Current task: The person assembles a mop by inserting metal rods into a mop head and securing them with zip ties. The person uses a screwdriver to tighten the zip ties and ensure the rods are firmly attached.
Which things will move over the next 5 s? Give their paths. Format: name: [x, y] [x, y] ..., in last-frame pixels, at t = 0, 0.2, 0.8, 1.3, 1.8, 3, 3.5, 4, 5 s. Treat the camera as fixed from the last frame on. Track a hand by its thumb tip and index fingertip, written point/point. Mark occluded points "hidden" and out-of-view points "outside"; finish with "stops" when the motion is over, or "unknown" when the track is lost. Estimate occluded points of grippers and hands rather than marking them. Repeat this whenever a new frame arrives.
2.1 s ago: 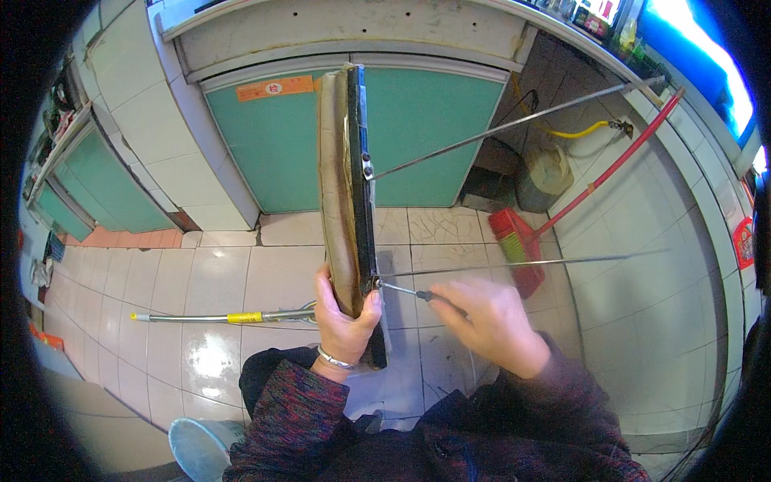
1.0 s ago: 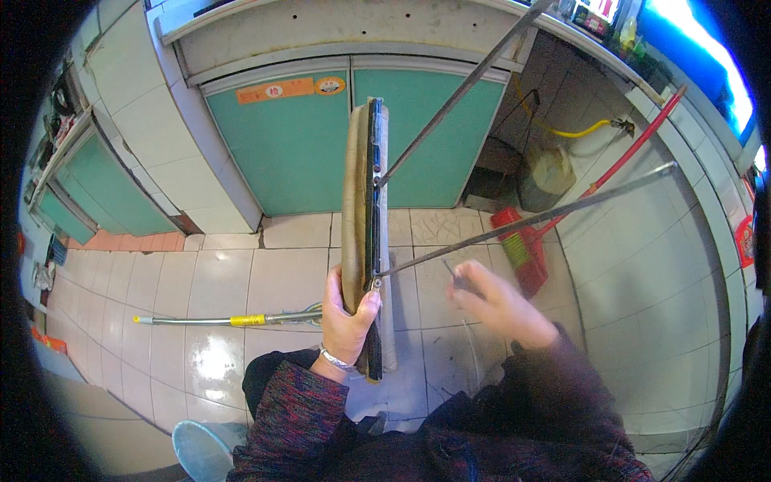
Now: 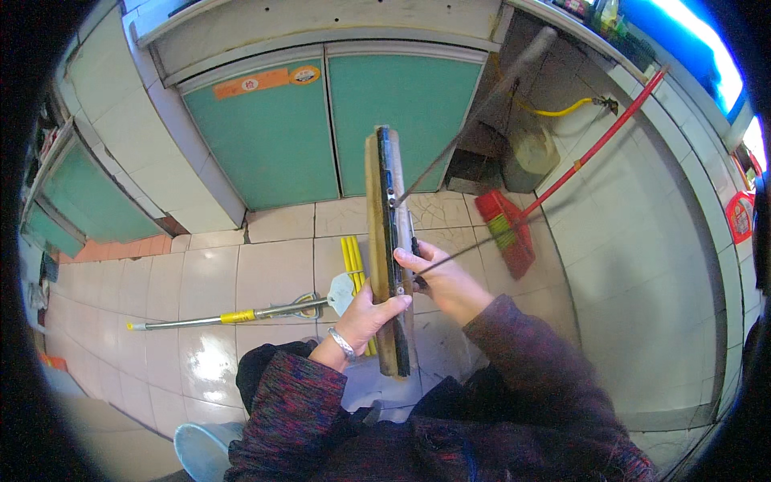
sponge mop head with metal rods: [389, 245] [387, 241] [369, 243] [372, 243] [372, 247] [381, 249] [369, 277] [354, 249] [358, 251]
small black-handled screwdriver: hidden hidden [427, 288] [416, 297] [417, 297] hidden [414, 290] [436, 356] [439, 351]
white zip tie: [466, 345] [466, 345] [466, 345] [466, 345] [466, 345] [466, 345] [466, 345] [466, 345] [457, 258]
left hand: [407, 299]/[402, 277] [391, 296]/[391, 278] [354, 292]/[377, 286] [363, 304]/[373, 286] [359, 303]/[372, 289] [388, 307]/[382, 276] [364, 305]/[367, 290] [351, 279]/[356, 275] [350, 285]/[357, 275]
right hand: [398, 254]/[393, 252] [396, 251]/[390, 252] [434, 298]/[433, 283] [421, 306]/[421, 293] [424, 305]/[423, 295] [407, 293]/[407, 290] [425, 292]/[419, 291] [433, 362]/[433, 362] [470, 247]/[463, 243]

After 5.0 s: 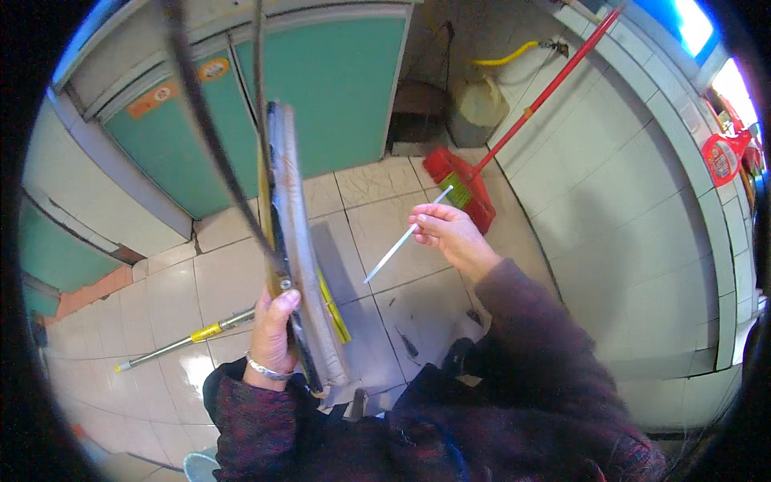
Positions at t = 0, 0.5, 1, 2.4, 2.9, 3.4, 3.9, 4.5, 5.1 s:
sponge mop head with metal rods: [293, 251] [301, 258] [291, 254] [302, 244] [315, 254] [318, 259] [324, 261] [330, 257] [327, 264]
white zip tie: [408, 234] [396, 254] [371, 271] [339, 307] [341, 312] [334, 314] hidden hidden hidden
left hand: [289, 293]/[300, 275] [303, 306]/[306, 284] [291, 303]/[293, 275] [326, 316]/[304, 281] [337, 322]/[314, 283] [341, 323]/[321, 284] [343, 321]/[329, 287] stops
right hand: [422, 218]/[415, 215] [424, 232]/[419, 221] [400, 258]/[402, 249] [365, 307]/[366, 301] [355, 310]/[356, 306] [356, 307]/[363, 307] [354, 313]/[363, 314] [359, 313]/[359, 310] [358, 311]/[362, 318]

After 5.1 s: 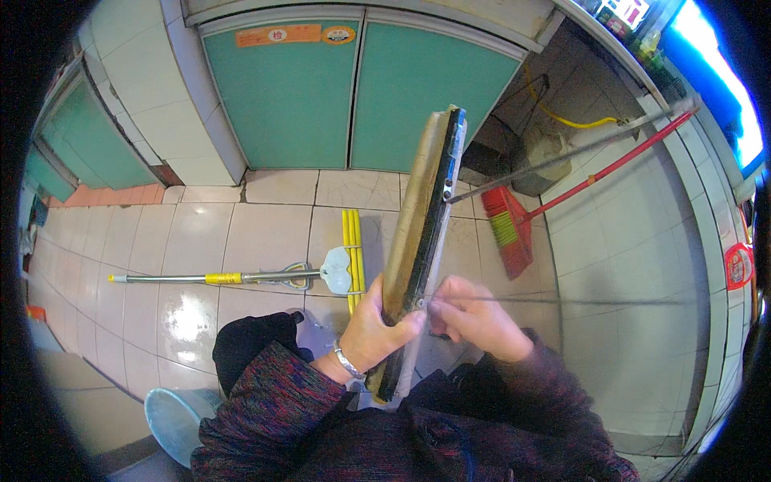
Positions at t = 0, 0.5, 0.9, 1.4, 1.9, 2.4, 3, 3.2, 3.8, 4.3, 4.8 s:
sponge mop head with metal rods: [422, 253] [422, 258] [426, 249] [425, 254] [416, 263] [423, 260] [428, 263] [430, 258] [440, 261] [440, 256] [428, 251]
left hand: [423, 316]/[411, 278] [408, 294]/[409, 279] [398, 289]/[405, 279] [400, 288]/[408, 276] [390, 280]/[398, 284] [402, 290]/[403, 283] [405, 295]/[405, 289] [407, 294]/[404, 288] stops
right hand: [434, 305]/[433, 313] [436, 305]/[436, 311] [438, 302]/[442, 307] [440, 304]/[443, 309] [428, 300]/[436, 300] [439, 300]/[445, 297] [437, 302]/[443, 305] [438, 304]/[443, 307] [436, 305]/[442, 305] stops

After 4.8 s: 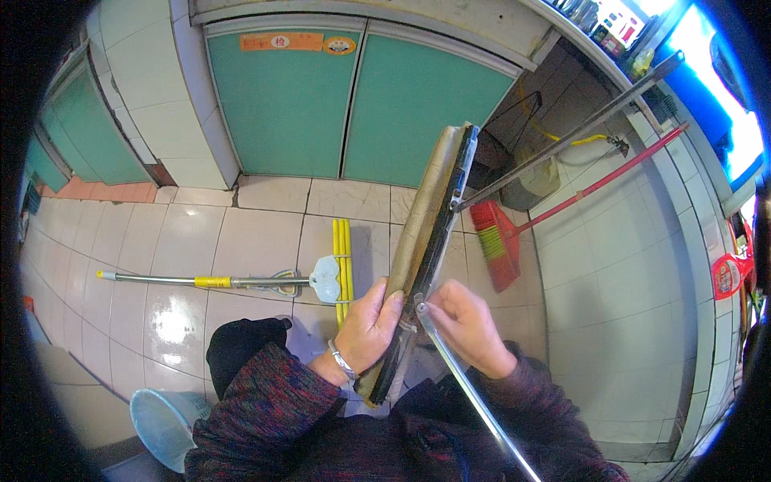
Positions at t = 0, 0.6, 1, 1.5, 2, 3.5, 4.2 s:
sponge mop head with metal rods: [422, 260] [432, 267] [427, 269] [435, 264] [433, 256] [438, 260] [437, 266]

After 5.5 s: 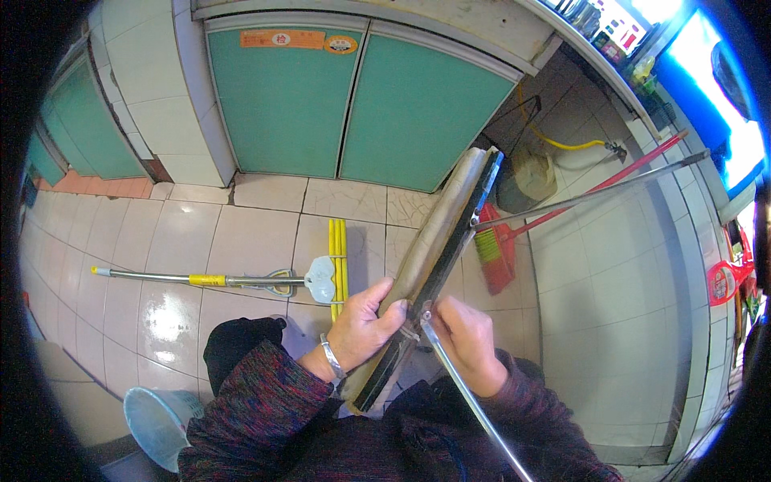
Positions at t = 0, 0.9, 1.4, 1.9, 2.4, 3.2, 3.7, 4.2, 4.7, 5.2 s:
sponge mop head with metal rods: [431, 277] [449, 264] [471, 262] [460, 256] [457, 258] [449, 258] [450, 255] [439, 264] [441, 260] [438, 249]
left hand: [407, 305]/[400, 301] [411, 295]/[403, 278] [417, 314]/[432, 294] [417, 296]/[427, 287] [416, 294]/[420, 287] [410, 295]/[412, 288] [408, 296]/[411, 289] [369, 249]/[367, 246] [422, 321]/[407, 276] [424, 319]/[415, 277]
right hand: [431, 317]/[439, 318] [431, 303]/[425, 269] [438, 306]/[436, 270] [441, 301]/[439, 265] [434, 296]/[430, 271] [437, 293]/[433, 267] [429, 295]/[429, 269] [430, 291]/[426, 279] [429, 286]/[428, 269] [435, 285]/[433, 265]

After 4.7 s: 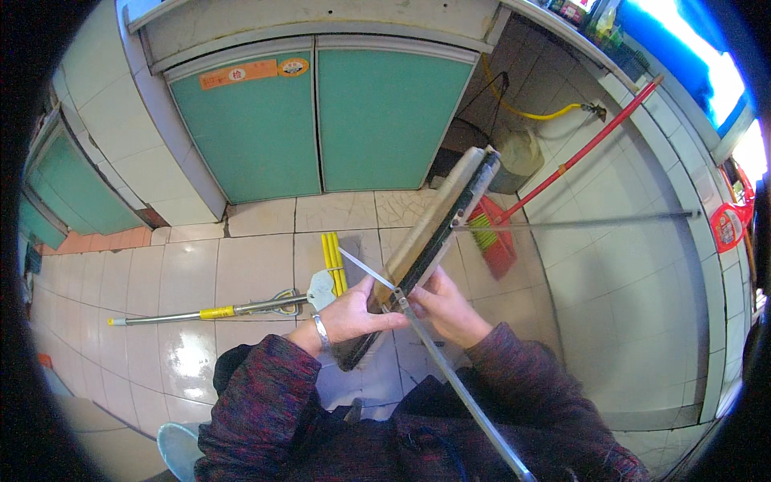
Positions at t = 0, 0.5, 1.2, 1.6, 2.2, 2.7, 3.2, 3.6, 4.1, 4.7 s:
sponge mop head with metal rods: [419, 259] [413, 249] [403, 232] [398, 237] [394, 249] [374, 239] [366, 222] [354, 223] [359, 221] [372, 215]
white zip tie: [373, 275] [373, 277] [399, 280] [388, 276] [412, 289] [364, 258] [450, 270] [422, 263] [401, 277] [367, 320]
left hand: [406, 322]/[391, 279] [409, 320]/[396, 280] [395, 306]/[362, 242] [394, 307]/[367, 243] [398, 312]/[375, 251] [389, 294]/[362, 247] [386, 286]/[350, 238] [373, 283]/[331, 231] [376, 290]/[342, 233] [378, 297]/[349, 235]
right hand: [410, 286]/[410, 270] [416, 285]/[414, 265] [427, 316]/[420, 303] [426, 336]/[418, 318] [419, 257]/[408, 242] [376, 263]/[395, 260] [351, 258]/[354, 253] [521, 246]/[485, 248] [487, 242]/[476, 247] [400, 272]/[396, 269]

